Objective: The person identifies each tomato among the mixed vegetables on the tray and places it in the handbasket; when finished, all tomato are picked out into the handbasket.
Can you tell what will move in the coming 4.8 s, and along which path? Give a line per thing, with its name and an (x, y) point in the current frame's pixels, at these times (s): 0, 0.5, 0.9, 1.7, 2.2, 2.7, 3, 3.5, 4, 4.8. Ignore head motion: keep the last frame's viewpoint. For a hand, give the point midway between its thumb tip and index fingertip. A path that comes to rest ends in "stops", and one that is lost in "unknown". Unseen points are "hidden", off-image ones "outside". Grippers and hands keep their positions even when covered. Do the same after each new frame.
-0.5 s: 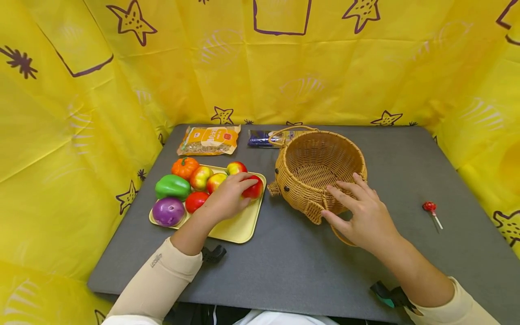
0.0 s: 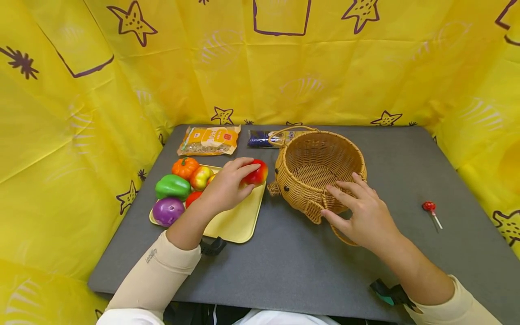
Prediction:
red-yellow tomato: (256, 172) (272, 153) (293, 148) (305, 180) stops
red-yellow tomato: (238, 172) (238, 172) (238, 172) (238, 172) (238, 172) (238, 172) (244, 173) (244, 174) (256, 164) (284, 145)
left hand: (254, 176) (272, 158) (291, 152) (309, 165) (276, 147) (247, 165) (243, 173) (240, 175) (252, 164) (278, 144)

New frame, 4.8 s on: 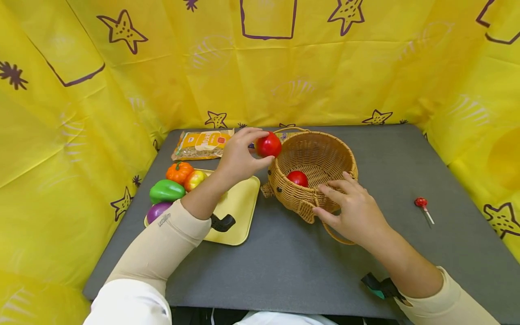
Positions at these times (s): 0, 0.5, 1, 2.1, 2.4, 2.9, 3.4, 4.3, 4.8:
red-yellow tomato: (269, 145) (297, 156) (303, 170) (330, 179) stops
red-yellow tomato: (210, 188) (210, 188) (210, 188) (210, 188) (214, 186) (216, 188) (218, 187) (237, 168) (258, 154)
left hand: (269, 145) (298, 156) (307, 167) (232, 175) (221, 184) (220, 189) (221, 188) (245, 168) (267, 152)

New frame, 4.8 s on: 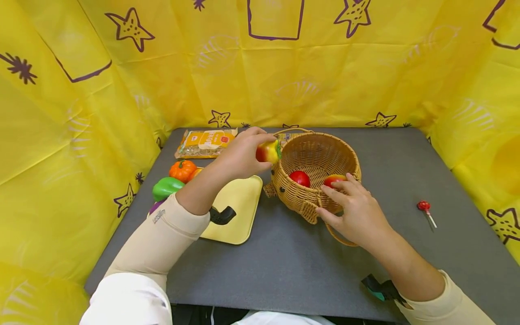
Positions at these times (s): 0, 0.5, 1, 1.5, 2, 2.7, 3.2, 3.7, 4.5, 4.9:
red-yellow tomato: (268, 152) (296, 154) (305, 167) hidden hidden hidden hidden hidden hidden hidden
red-yellow tomato: (198, 203) (198, 203) (198, 203) (198, 203) (198, 203) (199, 207) (200, 203) (203, 204) (225, 182) (246, 164)
left hand: (271, 152) (300, 155) (309, 166) (299, 163) (253, 172) (207, 198) (202, 206) (202, 206) (225, 182) (246, 164)

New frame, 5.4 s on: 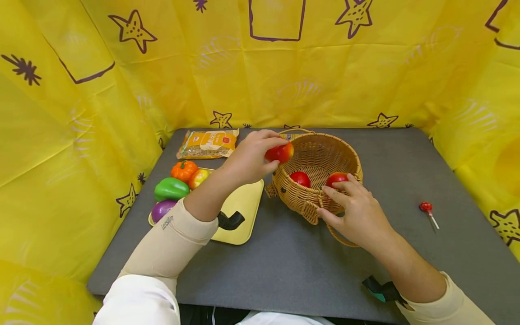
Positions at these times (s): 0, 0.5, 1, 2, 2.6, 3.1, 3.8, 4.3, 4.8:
red-yellow tomato: (279, 152) (303, 161) (316, 175) stops
red-yellow tomato: (199, 178) (199, 178) (199, 178) (199, 178) (201, 181) (204, 181) (216, 174) (239, 160) (287, 148)
left hand: (281, 153) (304, 161) (293, 158) (215, 167) (205, 179) (205, 179) (217, 175) (238, 161) (286, 149)

